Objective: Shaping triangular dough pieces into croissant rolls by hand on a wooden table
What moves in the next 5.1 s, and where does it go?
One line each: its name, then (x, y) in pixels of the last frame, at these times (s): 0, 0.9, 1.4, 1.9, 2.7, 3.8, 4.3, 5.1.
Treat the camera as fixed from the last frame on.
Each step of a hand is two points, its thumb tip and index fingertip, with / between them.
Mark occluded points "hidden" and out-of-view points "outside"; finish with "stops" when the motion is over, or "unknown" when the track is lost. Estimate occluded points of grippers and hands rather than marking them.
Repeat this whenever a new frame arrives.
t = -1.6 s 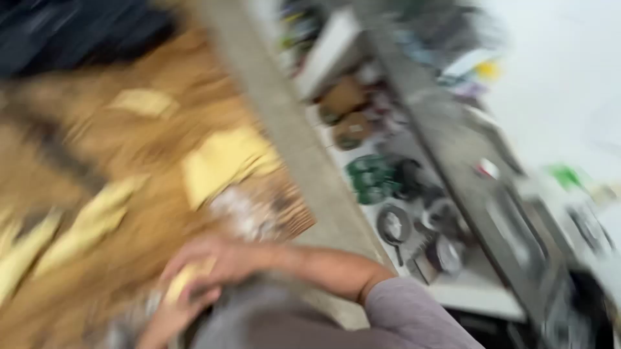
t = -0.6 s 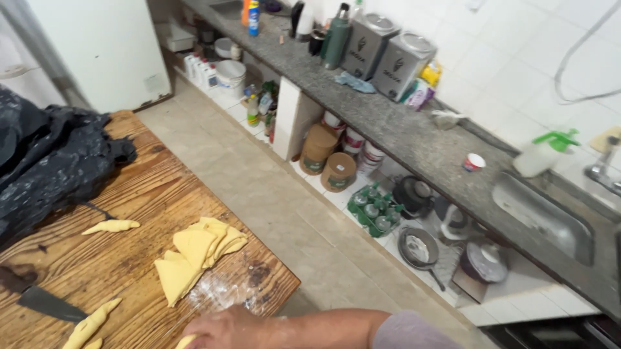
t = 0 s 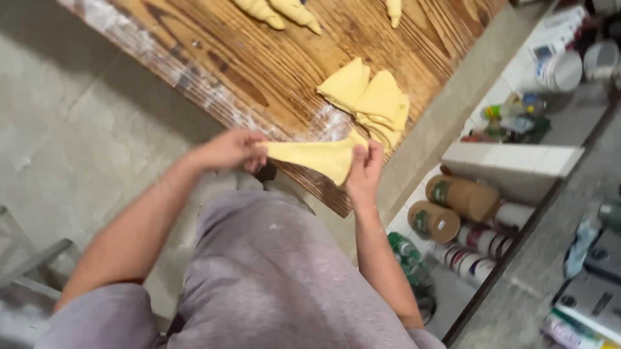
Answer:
yellow croissant dough piece: (320, 157) (284, 115) (283, 94) (285, 123) (280, 129) (282, 104) (284, 100) (296, 61)
left hand: (262, 146)/(268, 154) (270, 154)/(275, 140) (265, 82)/(263, 50) (274, 102)/(289, 80) (268, 92)/(288, 72) (266, 93)/(277, 63) (253, 59)/(257, 39) (298, 77)/(303, 42)
right hand: (368, 148)/(369, 143) (297, 143)/(299, 131) (273, 111)/(286, 80) (261, 146)/(267, 118) (263, 128)/(279, 96) (276, 116)/(279, 80) (252, 95)/(277, 60) (379, 121)/(396, 97)

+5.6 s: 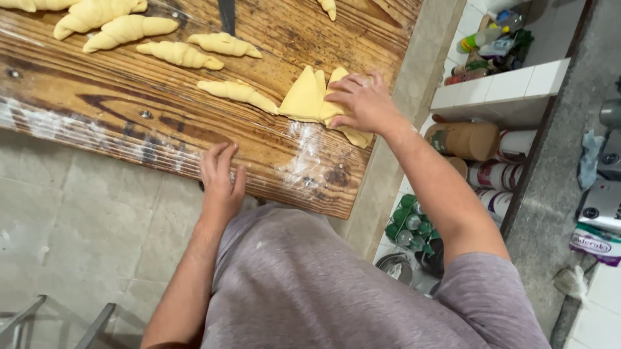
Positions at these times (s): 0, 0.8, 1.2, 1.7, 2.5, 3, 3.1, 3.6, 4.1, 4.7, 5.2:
yellow croissant dough piece: (340, 97) (305, 139) (263, 151) (176, 137) (169, 131) (134, 92) (131, 85) (150, 112) (136, 93) (139, 104) (171, 126)
left hand: (242, 168)/(237, 145) (297, 144)/(302, 128) (219, 177)/(226, 162) (84, 113)/(83, 101) (174, 178)/(167, 165) (172, 144)/(146, 121) (154, 132)/(143, 114) (173, 169)/(153, 142) (116, 106)/(111, 75) (61, 84)/(68, 60) (118, 110)/(120, 78)
right hand: (327, 118)/(328, 98) (310, 97)/(304, 99) (286, 102)/(287, 106) (234, 158)/(233, 157) (207, 155)/(201, 144) (168, 139)/(153, 109) (160, 129)/(144, 104) (179, 158)/(156, 134) (137, 125)/(115, 107) (106, 115)/(97, 63) (156, 159)/(139, 129)

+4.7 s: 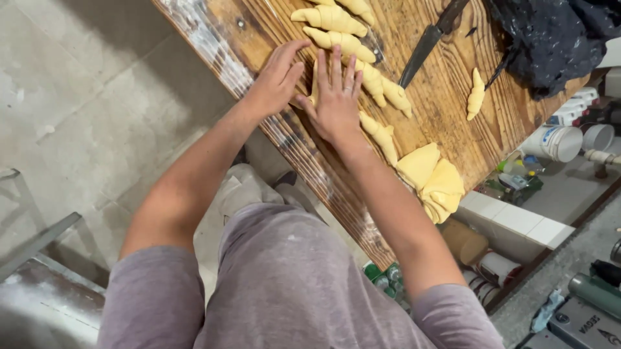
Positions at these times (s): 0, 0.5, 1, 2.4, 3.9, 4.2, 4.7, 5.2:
yellow croissant dough piece: (314, 95) (325, 126) (319, 105) (314, 96) (417, 59) stops
yellow croissant dough piece: hidden hidden hidden (433, 157) (429, 161) (430, 160) (503, 165) (449, 175)
left hand: (305, 62)/(313, 43) (313, 98)/(326, 73) (312, 87)/(322, 59) (335, 105)/(335, 92) (417, 172)/(433, 147) (434, 162)/(431, 151) (525, 166)/(511, 163) (456, 196)/(455, 182)
right hand: (296, 93)/(322, 53) (310, 150)/(320, 123) (315, 105)/(320, 75) (404, 218)/(411, 207) (439, 159)/(434, 156) (440, 162)/(438, 156) (510, 161)/(512, 153) (454, 189)/(478, 153)

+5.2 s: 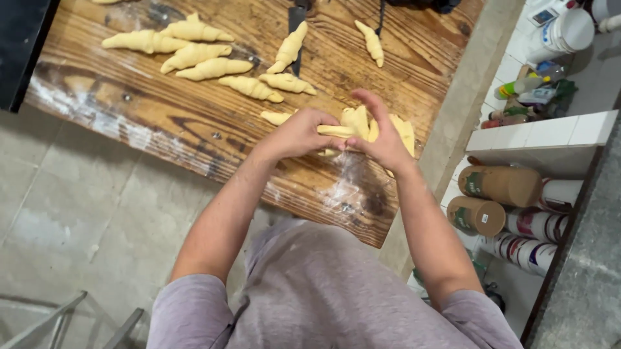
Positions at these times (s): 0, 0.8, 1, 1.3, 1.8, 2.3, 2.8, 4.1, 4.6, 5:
yellow croissant dough piece: (335, 132) (296, 192) (301, 179) (305, 171) (257, 156) (236, 149) (233, 153) (232, 148) (231, 149) (236, 146)
left hand: (349, 147)/(345, 135) (297, 191)/(297, 176) (284, 199)/(289, 185) (259, 195)/(266, 187) (192, 134)/(183, 122) (242, 183)/(237, 179) (248, 205)/(238, 181) (213, 160)/(221, 138) (190, 141)/(198, 122) (210, 155)/(217, 133)
right hand: (343, 142)/(353, 98) (288, 161)/(293, 170) (303, 144)/(306, 152) (322, 131)/(322, 141) (299, 163)/(295, 164) (257, 172)/(253, 168) (258, 196)/(246, 176) (235, 167)/(219, 149) (208, 161)/(206, 124) (234, 162)/(222, 153)

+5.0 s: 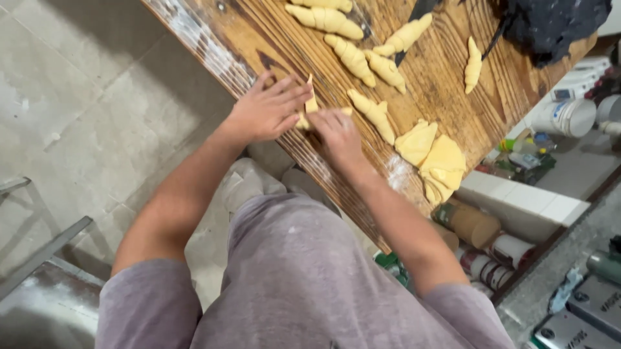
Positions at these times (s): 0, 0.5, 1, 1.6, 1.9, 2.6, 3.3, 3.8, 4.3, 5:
yellow croissant dough piece: (314, 114) (302, 86) (317, 51) (312, 51) stops
yellow croissant dough piece: hidden hidden hidden (474, 164) (474, 164) (461, 167) (446, 167) (393, 184) (382, 188) (373, 175)
left hand: (300, 118)/(313, 96) (270, 78)/(275, 63) (312, 70)/(307, 29) (385, 162)/(388, 138) (390, 184)/(398, 166) (365, 194)/(374, 174) (382, 174)/(386, 143) (371, 195)/(372, 189) (331, 188)/(339, 180) (321, 118)/(327, 108)
right hand: (313, 133)/(305, 118) (273, 47)/(295, 10) (444, 95)/(456, 78) (479, 165)/(486, 153) (450, 157)/(465, 143) (449, 163)/(464, 159) (438, 169)/(453, 155) (385, 175)/(386, 166) (405, 165)/(406, 163) (389, 192)/(387, 188)

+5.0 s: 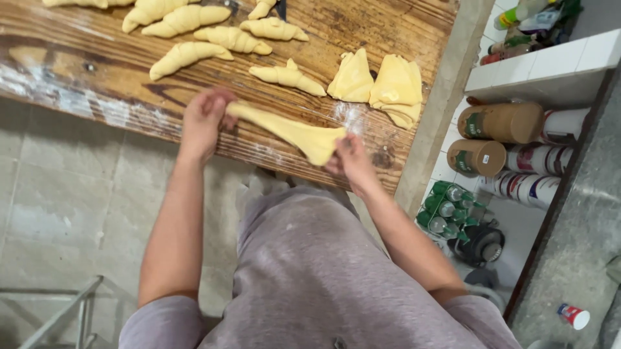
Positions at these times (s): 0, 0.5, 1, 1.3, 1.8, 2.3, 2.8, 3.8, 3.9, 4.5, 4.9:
yellow croissant dough piece: (299, 134) (284, 127) (280, 133) (272, 127) (276, 142) (275, 134) (247, 118) (235, 89) (235, 91) outside hidden
left hand: (227, 107)/(228, 96) (294, 159)/(294, 150) (300, 161)/(281, 140) (265, 120)/(247, 95) (264, 122)/(258, 98) (265, 129)/(265, 104) (241, 109)/(238, 88) (201, 139)/(200, 126) (201, 144)/(203, 131) (222, 145)/(218, 134) (265, 131)/(265, 122)
right hand: (339, 140)/(341, 136) (307, 150)/(305, 145) (299, 158)/(292, 128) (284, 138)/(272, 113) (276, 157)/(268, 125) (296, 138)/(283, 137) (264, 124)/(254, 98) (249, 92)/(239, 53) (254, 106)/(243, 70) (352, 13)/outside (397, 99)/(393, 75)

